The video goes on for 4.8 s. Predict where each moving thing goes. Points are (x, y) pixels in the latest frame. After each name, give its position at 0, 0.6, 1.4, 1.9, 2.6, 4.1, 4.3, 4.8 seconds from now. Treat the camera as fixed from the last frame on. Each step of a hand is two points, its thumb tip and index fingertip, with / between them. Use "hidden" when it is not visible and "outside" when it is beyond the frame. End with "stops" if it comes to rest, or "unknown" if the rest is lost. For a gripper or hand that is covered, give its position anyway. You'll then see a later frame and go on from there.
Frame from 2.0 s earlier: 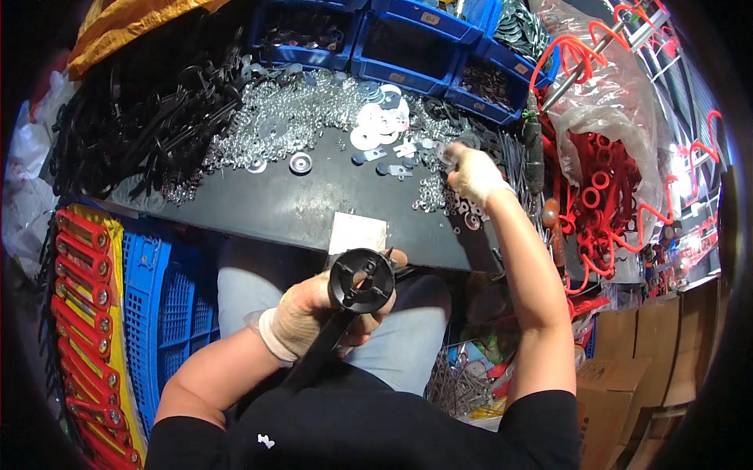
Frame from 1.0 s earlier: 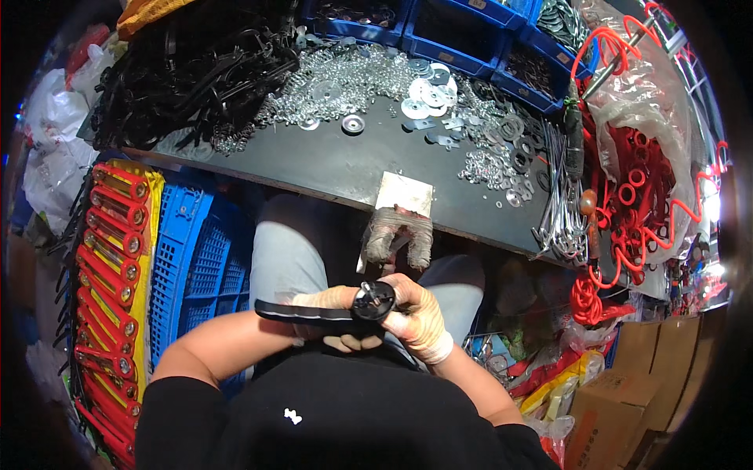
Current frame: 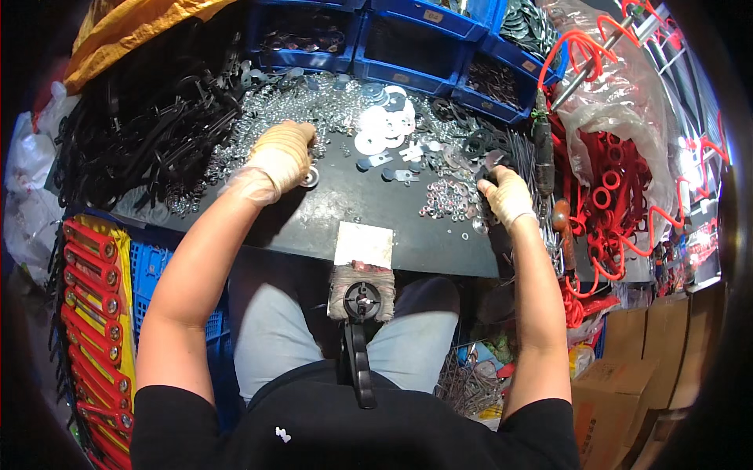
black caulking gun handle: (362, 302) (362, 302) (349, 311) (356, 309) (361, 306) (354, 331) (356, 330) (358, 340)
red caulking gun frame: hidden hidden hidden (595, 190) (536, 290) (513, 322) (514, 292) (518, 273)
black plastic ring: (488, 179) (428, 239) (352, 309) (357, 305) (363, 301) hidden hidden hidden
round perforated metal disc: hidden hidden hidden hidden hidden (357, 145) (369, 139) (365, 305)
left hand: (303, 162)/(303, 147) (362, 243)/(388, 203) (373, 324)/(362, 287) (368, 326)/(369, 283) (372, 332)/(373, 280) (379, 322)/(380, 288) (383, 307)/(383, 276) (380, 324)/(379, 272)
right hand: (483, 181)/(492, 170) (436, 232)/(435, 224) (556, 188)/(561, 180) (588, 191)/(587, 190) (444, 284)/(445, 268) (376, 176)/(378, 167) (371, 141)/(376, 129) (372, 286)/(372, 286)

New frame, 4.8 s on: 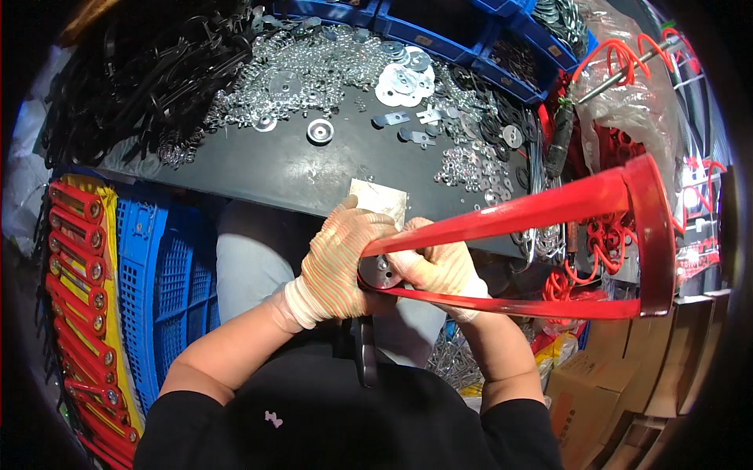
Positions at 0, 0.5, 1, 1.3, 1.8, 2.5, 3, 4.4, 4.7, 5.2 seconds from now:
black caulking gun handle: (367, 308) (362, 312) (359, 303) (359, 303) (359, 303) (359, 322) (357, 311) (349, 300) stops
red caulking gun frame: (529, 253) (505, 282) (507, 279) (507, 279) (507, 279) (537, 284) (535, 293) (510, 259) stops
orange pneumatic drill: hidden hidden (626, 192) (548, 199) (531, 259) (489, 280) (497, 286) (477, 226) (474, 231) (493, 239)
left hand: (388, 291)/(395, 235) (388, 284)/(405, 239) (293, 122)/(298, 120) (356, 129)/(364, 124) (376, 153)/(391, 156) (377, 297)/(369, 278) (371, 296)/(371, 277) (290, 109)/(288, 108) (273, 116)/(274, 116) (328, 136)/(350, 144)
right hand: (387, 250)/(385, 250) (557, 208)/(563, 207) (608, 206)/(599, 204) (602, 239)/(567, 203) (481, 202)/(421, 179) (403, 178)/(374, 195) (531, 284)/(493, 259) (452, 279)/(434, 224) (442, 286)/(427, 233) (442, 292)/(431, 248)

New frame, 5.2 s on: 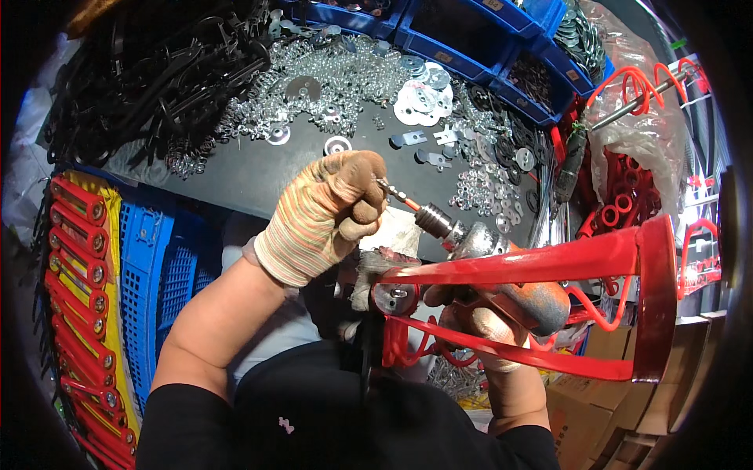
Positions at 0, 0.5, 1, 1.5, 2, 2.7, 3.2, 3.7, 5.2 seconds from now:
black caulking gun handle: (369, 329) (369, 329) (380, 342) (361, 347) (300, 342) (422, 291) (422, 301) (460, 409) hidden
red caulking gun frame: (529, 303) (529, 303) (543, 324) (546, 297) hidden (375, 134) (348, 153) (627, 436) (389, 379)
orange pneumatic drill: (512, 276) (509, 317) (522, 328) (534, 296) (581, 247) stops
black pneumatic screwdriver: (571, 164) (571, 164) (571, 164) (571, 164) (571, 164) (571, 164) (571, 164) (571, 164) (630, 249)
steel plunger rod: hidden hidden hidden hidden (386, 281) (379, 164) (357, 174) (449, 382) hidden
left hand: (357, 162)/(377, 169) (411, 166)/(415, 187) (410, 323)/(418, 265) (414, 312)/(411, 258) (250, 337)/(248, 203) (338, 160)/(332, 153) (301, 62)/(300, 56) (420, 384)/(486, 297) (320, 372)/(339, 319)
right hand: (459, 322)/(448, 276) (464, 320)/(466, 284) (516, 266)/(507, 257) (550, 344)/(530, 278) (473, 326)/(466, 292) (445, 330)/(436, 328) (437, 339)/(434, 330) (519, 226)/(560, 207) (629, 251)/(607, 204)

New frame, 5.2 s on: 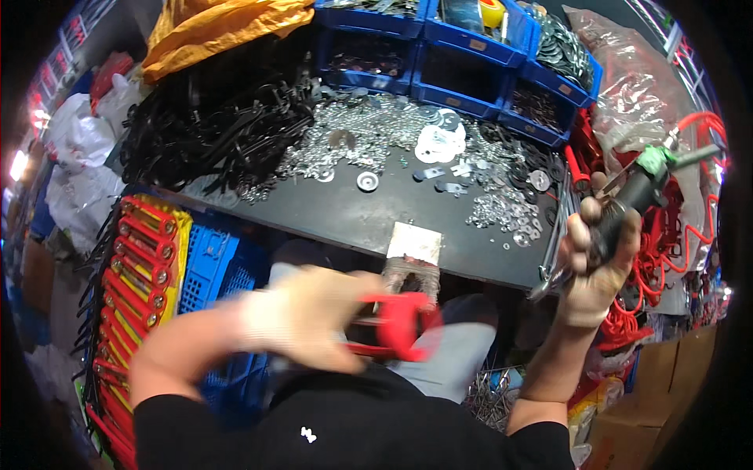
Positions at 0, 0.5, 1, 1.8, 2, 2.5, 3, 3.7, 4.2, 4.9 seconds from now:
red caulking gun frame: (382, 327) (118, 381) stops
black pneumatic screwdriver: (621, 211) (585, 183) (576, 182) stops
black caulking gun handle: hidden hidden hidden (328, 151) (384, 170) (355, 182) (382, 169) (397, 193) (385, 165) (378, 161)
flat metal release plate: hidden (449, 185) (449, 185) (449, 185) (449, 185) (441, 189) (417, 200) (411, 209) (400, 166) (392, 186)
left hand: (341, 350)/(361, 306) (128, 399)/(125, 386) (254, 127)/(262, 104) (338, 156)/(342, 148) (388, 197)/(388, 185) (364, 210)/(362, 195) (391, 187)/(393, 180) (405, 236)/(398, 197) (403, 192)/(399, 164) (379, 217)/(380, 168)
right hand: (625, 216)/(595, 181) (567, 211)/(598, 190) (478, 255)/(484, 253) (392, 161)/(392, 157) (397, 197)/(401, 190) (429, 188)/(448, 184) (421, 209)/(426, 186) (471, 208)/(474, 184) (524, 260)/(524, 237) (495, 304)/(491, 286)

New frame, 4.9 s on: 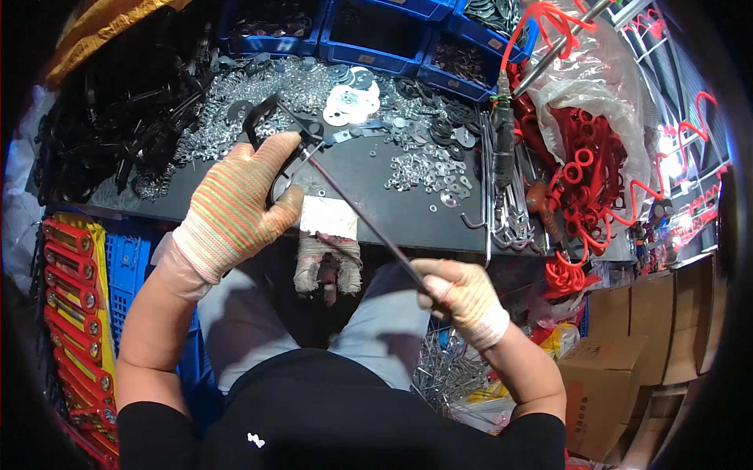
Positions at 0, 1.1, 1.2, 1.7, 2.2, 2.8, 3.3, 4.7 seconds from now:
black caulking gun handle: (282, 132) (404, 298) (402, 309) (317, 331) (329, 275) (331, 286) (334, 266) (331, 281)
steel plunger rod: (367, 221) hidden hidden (312, 311) (341, 283) (331, 284) (334, 262) (326, 277)
left hand: (288, 197)/(285, 140) (392, 294)/(407, 264) (392, 304)/(406, 278) (322, 326)/(330, 347) (269, 155)/(288, 136) (287, 152)/(293, 142) (293, 136)/(301, 110) (343, 294)/(339, 260)
right hand: (433, 276)/(425, 257) (402, 282)/(414, 270) (391, 291)/(410, 263) (333, 344)/(333, 325) (322, 403)/(327, 383) (299, 434)/(319, 405) (304, 402)/(308, 383) (569, 168)/(571, 173)

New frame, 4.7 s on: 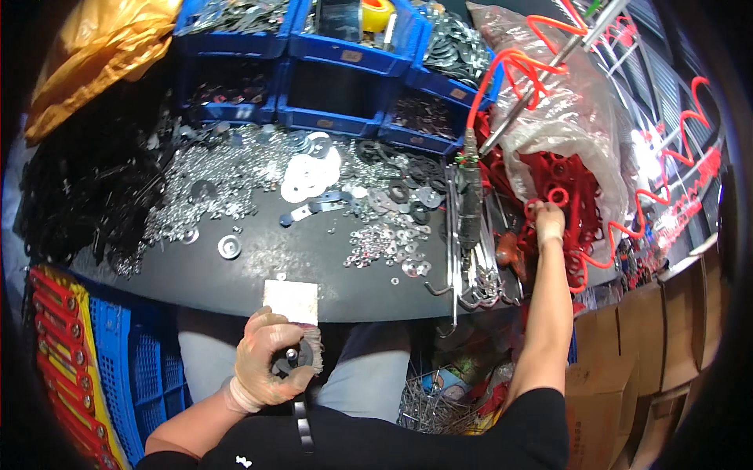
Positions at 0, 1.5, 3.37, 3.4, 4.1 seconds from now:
orange pneumatic drill: (511, 256) (511, 256) (379, 330) (379, 328) (367, 324)
black caulking gun handle: (293, 362) (290, 387) (270, 390) stops
red caulking gun frame: (553, 206) (408, 307) (404, 355) stops
round perforated metal disc: hidden (304, 347) (277, 362) stops
left hand: (309, 367)/(301, 340) (311, 368)/(310, 322) (231, 228)/(233, 222) (231, 225)/(233, 220) (218, 221)/(232, 214)
right hand: (541, 207)/(542, 211) (316, 332)/(331, 333) (388, 379)/(376, 313) (381, 376)/(371, 311) (368, 342)/(359, 296)

